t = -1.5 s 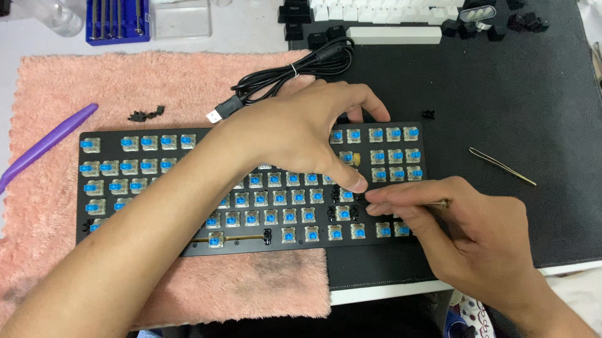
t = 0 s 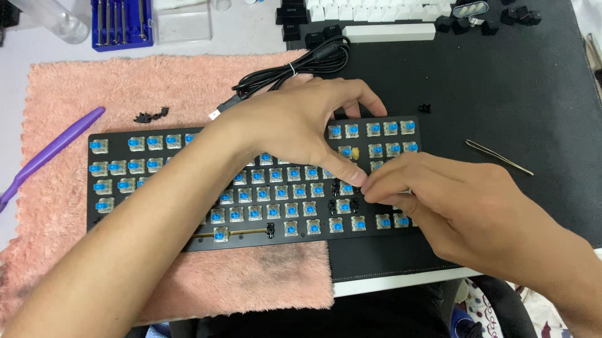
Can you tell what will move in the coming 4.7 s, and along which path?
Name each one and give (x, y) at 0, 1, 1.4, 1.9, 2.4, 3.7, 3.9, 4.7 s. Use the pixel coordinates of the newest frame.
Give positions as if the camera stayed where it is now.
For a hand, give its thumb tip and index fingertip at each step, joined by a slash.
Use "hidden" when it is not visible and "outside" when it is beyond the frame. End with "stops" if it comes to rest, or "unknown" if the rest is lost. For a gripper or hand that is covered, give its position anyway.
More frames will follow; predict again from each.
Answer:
small silver precision screwdriver: (395, 191) (433, 201) (450, 206) (478, 216) (479, 200) (449, 167) stops
left hand: (362, 186)/(381, 116) (336, 150)/(378, 119) (359, 192)/(375, 122) (331, 180)/(343, 164) (336, 253)/(339, 184) (337, 253)/(335, 191) (340, 251)/(336, 189) (341, 241)/(345, 173)
right hand: (395, 200)/(370, 195) (418, 197)/(375, 211) (419, 206)/(412, 192) (464, 218)/(462, 208) (459, 198)/(464, 188) (528, 155)/(528, 141) (513, 160)/(518, 149) (492, 170)/(498, 154)

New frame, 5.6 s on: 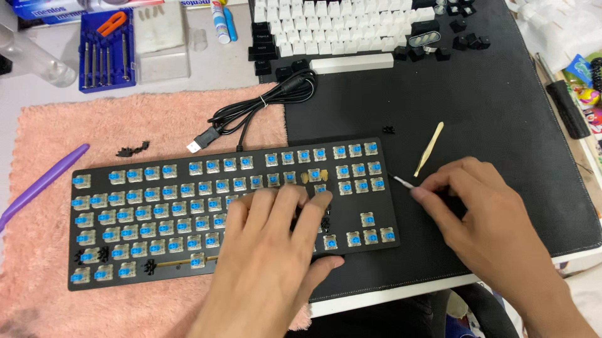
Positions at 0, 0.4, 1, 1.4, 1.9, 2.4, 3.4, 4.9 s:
small silver precision screwdriver: (412, 187) (422, 162) (342, 153) (328, 157) (339, 155) (318, 172) (302, 163) (306, 167)
left hand: (339, 262)/(323, 202) (341, 260)/(327, 209) (352, 246)/(324, 210) (351, 251)/(326, 209) (332, 257)/(317, 208) (302, 264)/(292, 203) (305, 261)/(293, 203) (296, 212)/(299, 206)
right hand: (423, 195)/(426, 192) (421, 173)/(423, 161) (328, 165)/(344, 151) (315, 158)/(327, 155) (334, 152)/(345, 144) (311, 176)/(317, 163) (292, 166)/(301, 159) (292, 169)/(301, 164)

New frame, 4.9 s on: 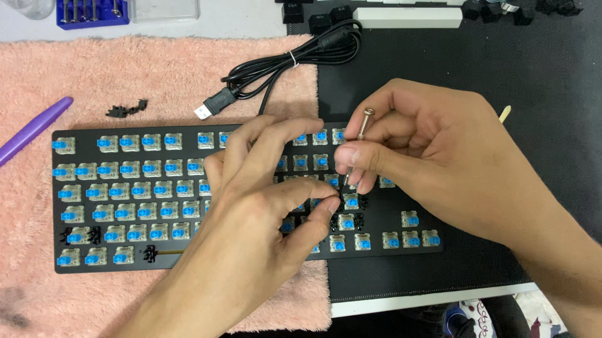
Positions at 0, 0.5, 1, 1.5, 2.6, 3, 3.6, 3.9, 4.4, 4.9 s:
small silver precision screwdriver: (355, 153) (352, 152) (350, 151) (347, 153) (353, 153) (348, 153) (369, 148) (445, 140) (509, 179) (503, 184)
left hand: (336, 208)/(339, 200) (329, 211)/(331, 209) (333, 223)/(346, 200) (365, 275)/(332, 196) (357, 262)/(323, 219) (355, 266)/(318, 227) (352, 267)/(319, 227) (350, 266)/(322, 215) (355, 273)/(317, 223) (346, 275)/(331, 211)
right hand: (337, 155)/(348, 148) (336, 148)/(332, 123) (333, 150)/(331, 122) (331, 150)/(328, 123) (338, 155)/(325, 105) (334, 139)/(318, 110) (357, 138)/(363, 103) (441, 119)/(460, 95) (498, 179)/(545, 194) (392, 216)/(386, 188)

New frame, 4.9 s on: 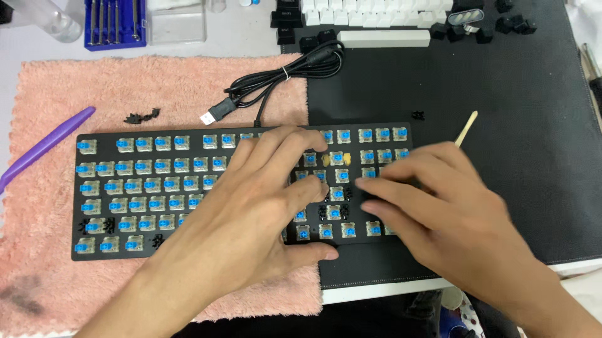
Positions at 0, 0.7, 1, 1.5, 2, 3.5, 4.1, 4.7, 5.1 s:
small silver precision screwdriver: (467, 178) (454, 183) (448, 186) hidden hidden (446, 180) (446, 188) (454, 191) (454, 191)
metal tweezers: (463, 134) (463, 134) (463, 134) (463, 134) (463, 134) (463, 134) (463, 134) (463, 142) (415, 205)
left hand: (331, 259)/(317, 201) (334, 253)/(314, 194) (333, 242)/(313, 201) (314, 223)/(299, 215) (333, 209)/(314, 212) (324, 186)/(333, 176) (315, 209)/(343, 203) (316, 199)/(343, 204) (318, 198)/(345, 201)
right hand: (371, 205)/(364, 180) (352, 196)/(339, 191) (361, 198)/(345, 197) (369, 199)/(348, 194) (351, 197)/(359, 205) (452, 187)/(443, 172) (454, 202)/(454, 194) (462, 155)/(449, 153) (411, 215)/(396, 201)

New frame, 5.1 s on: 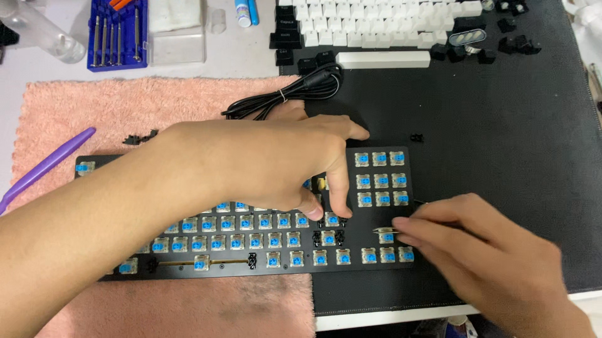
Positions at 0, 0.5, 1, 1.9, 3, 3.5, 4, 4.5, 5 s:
small silver precision screwdriver: (453, 212) (453, 212) (453, 212) (453, 212) (453, 212) (453, 212) (453, 212) (459, 211) (469, 229)
metal tweezers: (414, 232) (375, 218) (368, 219) (363, 219) hidden (353, 217) (444, 170) (448, 183) (448, 183)
left hand: (316, 218)/(344, 221) (316, 219)/(334, 223) (313, 218)/(336, 219) (312, 218)/(337, 219) (311, 217)/(331, 216) (307, 215)/(332, 216) (319, 218)/(336, 220) (320, 192)/(314, 203) (318, 210)/(346, 207)
right hand: (411, 239)/(396, 223) (381, 225)/(371, 216) (383, 225)/(375, 218) (370, 223)/(368, 215) (339, 235)/(347, 226) (363, 226)/(359, 213) (449, 174)/(443, 166) (482, 222)/(479, 215) (452, 233)/(463, 214)

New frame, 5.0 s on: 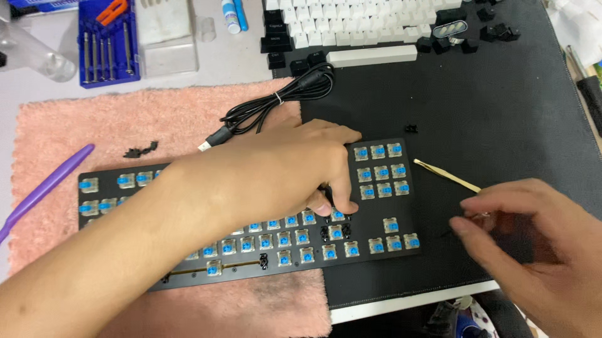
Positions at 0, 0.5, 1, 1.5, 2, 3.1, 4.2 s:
small silver precision screwdriver: (473, 220) (400, 228) (399, 223) (398, 219) (412, 225) (451, 179) (451, 179)
left hand: (328, 214)/(353, 208) (327, 218)/(342, 197) (316, 218)/(339, 192) (326, 223)/(356, 180) (336, 216)/(347, 205) (350, 271)/(336, 212) (334, 214)/(331, 237)
right hand: (456, 224)/(465, 205) (388, 232)/(397, 220) (371, 227)/(343, 220) (384, 223)/(377, 214) (401, 226)/(396, 211) (403, 231)/(397, 220) (494, 17)/(484, 9)

